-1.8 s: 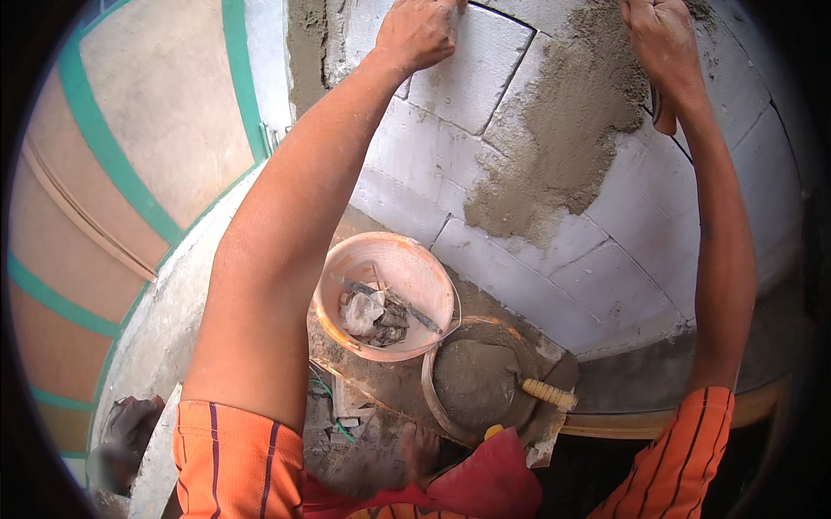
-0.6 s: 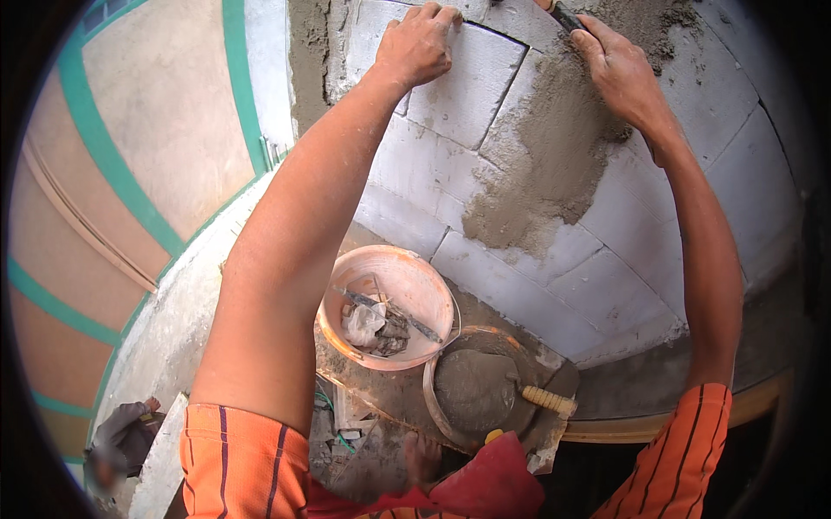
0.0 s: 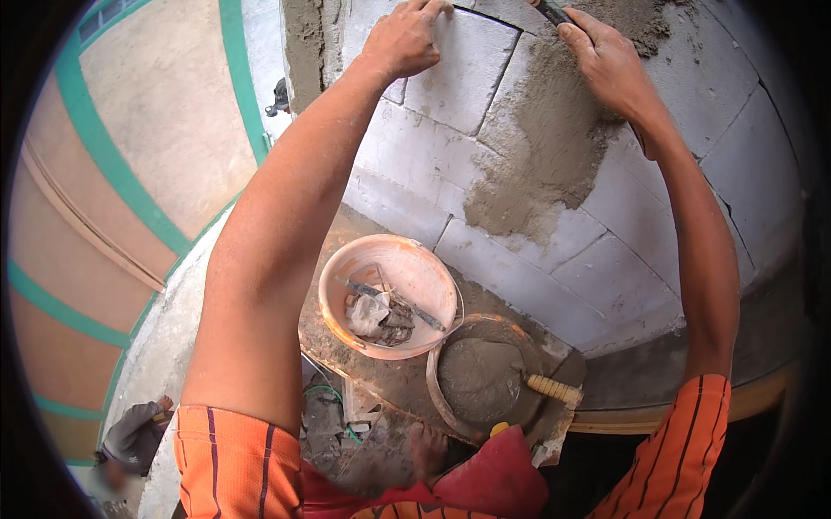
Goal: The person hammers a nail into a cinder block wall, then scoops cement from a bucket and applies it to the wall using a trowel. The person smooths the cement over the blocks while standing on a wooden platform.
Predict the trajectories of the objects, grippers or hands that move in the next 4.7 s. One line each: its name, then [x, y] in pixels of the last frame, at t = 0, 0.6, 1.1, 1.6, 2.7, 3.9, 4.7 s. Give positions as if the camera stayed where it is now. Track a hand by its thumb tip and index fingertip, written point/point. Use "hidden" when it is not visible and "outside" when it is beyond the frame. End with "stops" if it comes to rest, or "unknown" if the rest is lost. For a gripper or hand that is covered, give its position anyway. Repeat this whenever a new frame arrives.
claw hammer with black grip: [551, 12] [388, 430] [423, 397] [315, 373] hidden hidden hidden
pale orange bucket holding tools and nails: [387, 297] [381, 300] [302, 313] [217, 426] outside hidden hidden
cement-coated orange mortar bucket: [484, 376] [484, 376] [484, 376] [484, 376] [484, 376] [481, 379] [429, 337]
trowel with ribbed wooden handle: [527, 379] [527, 379] [527, 379] [527, 379] [527, 379] [526, 377] [475, 364]
left hand: [427, 45]/[441, 7] [337, 291]/[332, 289] [285, 346]/[292, 327] [245, 459]/[231, 443] outside/[316, 509] [453, 380]/[457, 347] [420, 329]/[413, 297]
right hand: [569, 29]/[567, 15] [416, 449]/[408, 430] [431, 424]/[433, 404] [350, 390]/[325, 367] [289, 296]/[279, 280] [532, 393]/[540, 377] [485, 373]/[490, 358]

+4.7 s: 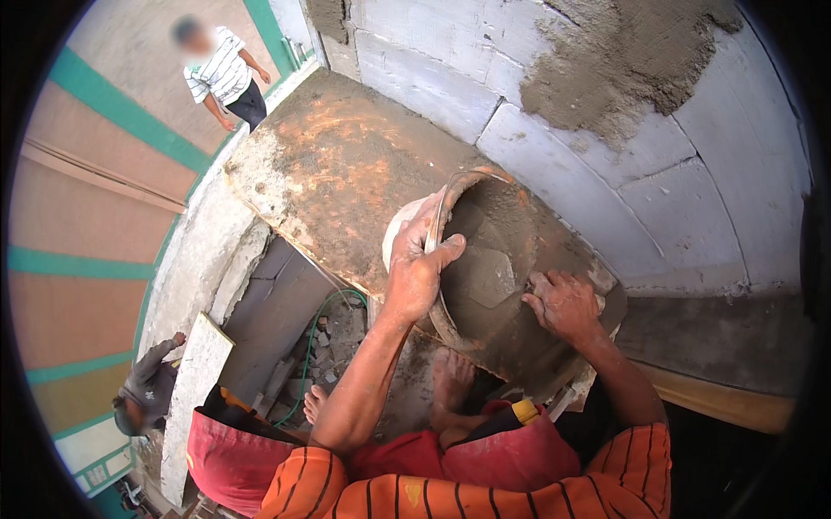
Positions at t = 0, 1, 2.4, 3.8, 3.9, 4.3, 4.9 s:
cement-coated orange mortar bucket: [470, 257] [443, 246] [427, 250] [452, 252] [455, 252] [453, 252] [435, 247]
trowel with ribbed wooden handle: [519, 287] [556, 193] hidden [549, 210] [551, 150] [639, 27] [567, 224]
left hand: [457, 239]/[451, 194] [399, 221]/[407, 185] [404, 198]/[411, 166] [429, 183]/[439, 167] [433, 185]/[443, 171] [440, 183]/[449, 169] [397, 175]/[409, 164]
right hand: [529, 298]/[537, 280] [557, 231]/[569, 218] unknown

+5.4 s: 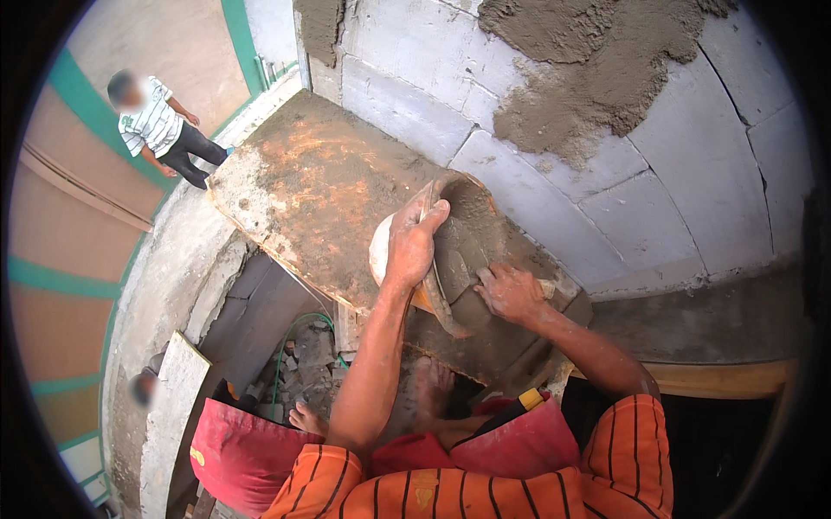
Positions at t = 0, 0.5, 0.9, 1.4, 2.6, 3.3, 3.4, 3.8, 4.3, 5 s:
cement-coated orange mortar bucket: [444, 253] [438, 251] [439, 251] [438, 251] [441, 251] [440, 247] [438, 247] [431, 245] [424, 244] [423, 245]
trowel with ribbed wooden handle: [478, 272] [485, 262] [491, 96] outside [476, 279] [500, 46] outside outside [507, 221] outside
left hand: [444, 205]/[443, 192] [391, 196]/[403, 187] [398, 197]/[408, 188] [398, 196]/[409, 187] [416, 192]/[428, 185] [396, 188]/[410, 183] [389, 190]/[403, 184] [376, 196]/[392, 191] [360, 190]/[376, 183] [364, 195]/[381, 189]
right hand: [477, 291]/[485, 277] [493, 281]/[501, 265] [480, 128]/[489, 130] outside [484, 294]/[488, 278] [484, 52]/[487, 72] outside/[497, 11] outside [504, 246]/[513, 264] outside/[605, 17]

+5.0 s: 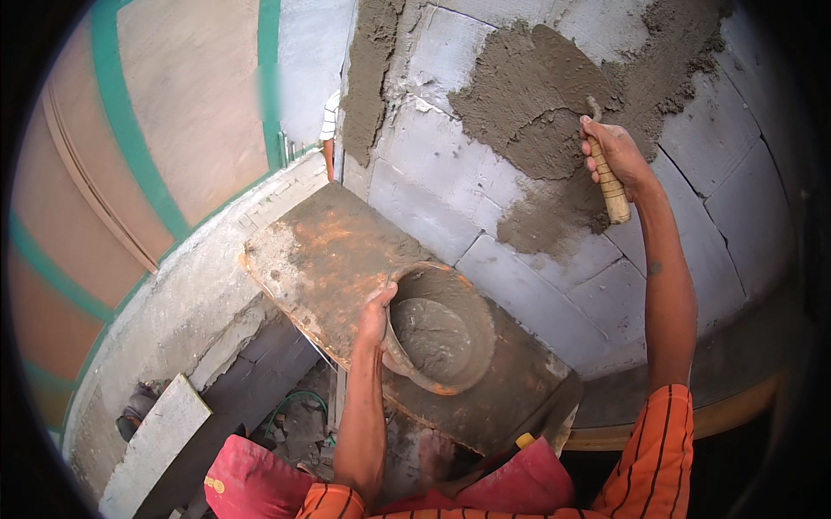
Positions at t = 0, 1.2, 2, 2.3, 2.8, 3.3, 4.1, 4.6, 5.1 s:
cement-coated orange mortar bucket: [436, 328] [456, 346] [430, 348] [399, 344] [318, 349] [339, 357] [377, 360] [334, 362] [300, 361]
trowel with ribbed wooden handle: [590, 114] [499, 345] [450, 389] [431, 360] [403, 389] [570, 261] [415, 382] [385, 388] [527, 241]
left hand: [391, 283]/[403, 280] [440, 341]/[442, 295] [418, 364]/[403, 309] [371, 366]/[353, 312] [286, 378]/[260, 331] [307, 384]/[281, 329] [353, 392]/[332, 325] [299, 388]/[274, 336] [272, 393]/[244, 341]
right hand: [581, 118]/[586, 139] [513, 367]/[523, 362] [461, 387]/[465, 382] [445, 369]/[451, 361] [438, 399]/[437, 384] [570, 268]/[577, 278] [431, 391]/[434, 385] [409, 397]/[409, 381] [520, 244]/[523, 257]

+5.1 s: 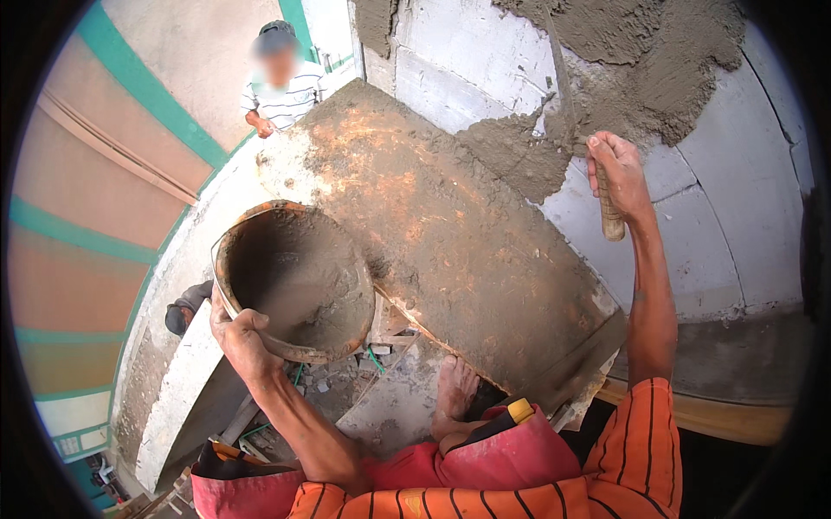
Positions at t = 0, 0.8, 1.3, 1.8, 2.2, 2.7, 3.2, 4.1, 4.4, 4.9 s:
cement-coated orange mortar bucket: [295, 282] [389, 284] [412, 274] [399, 271] [402, 269] [402, 264] [381, 267] [340, 275] [358, 271] [306, 269]
trowel with ribbed wooden handle: [580, 140] [458, 305] [475, 287] [473, 288] [579, 165] [541, 188] [529, 203] [427, 235] [403, 304] [372, 267]
left hand: [260, 320]/[234, 264] [370, 311]/[355, 233] [365, 298]/[353, 233] [344, 287]/[335, 227] [344, 287]/[342, 228] [343, 283]/[341, 223] [317, 296]/[308, 234] [309, 318]/[288, 248] [326, 311]/[303, 238] [268, 315]/[239, 262]
right hand: [572, 143]/[575, 160] [465, 316]/[470, 302] [495, 302]/[501, 285] [506, 304]/[512, 284] [595, 169]/[599, 188] [561, 197]/[567, 196] [560, 221]/[568, 212] [442, 255]/[453, 241] [420, 306]/[425, 292] [399, 277]/[405, 259]

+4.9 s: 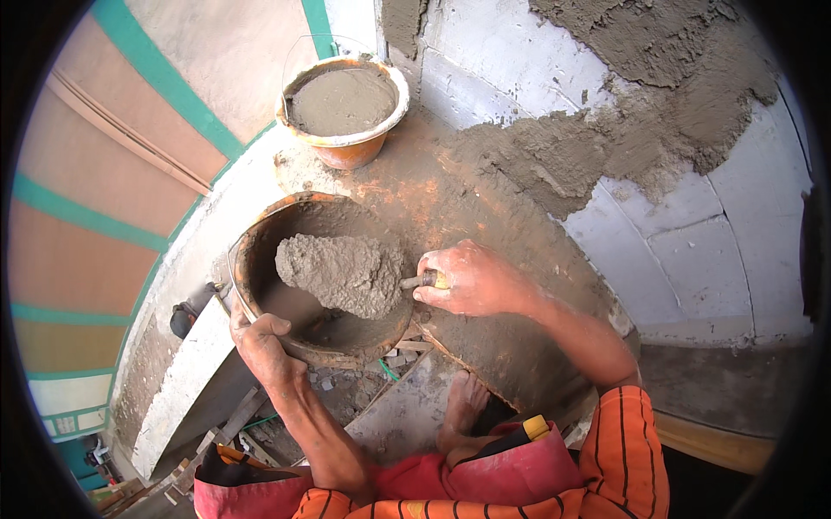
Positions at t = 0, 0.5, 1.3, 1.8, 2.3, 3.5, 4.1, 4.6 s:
cement-coated orange mortar bucket: [323, 279] [301, 287] [368, 270] [337, 269] [362, 270] [360, 268] [395, 275] [393, 257]
trowel with ribbed wooden handle: [392, 280] [547, 98] [429, 289] [492, 228] [491, 194] [561, 211] [503, 253] [429, 300]
left hand: [281, 326]/[252, 268] [271, 331]/[243, 276] [330, 321]/[305, 242] [299, 313]/[272, 250] [324, 314]/[299, 247] [318, 300]/[299, 236] [381, 321]/[362, 239] [354, 311]/[334, 229]
right hand: [421, 293]/[427, 274] [550, 106]/[559, 128] [443, 308]/[450, 290] [508, 226]/[508, 231] [502, 194]/[513, 191] [596, 214]/[598, 222] [514, 283]/[517, 269] [448, 313]/[457, 295]

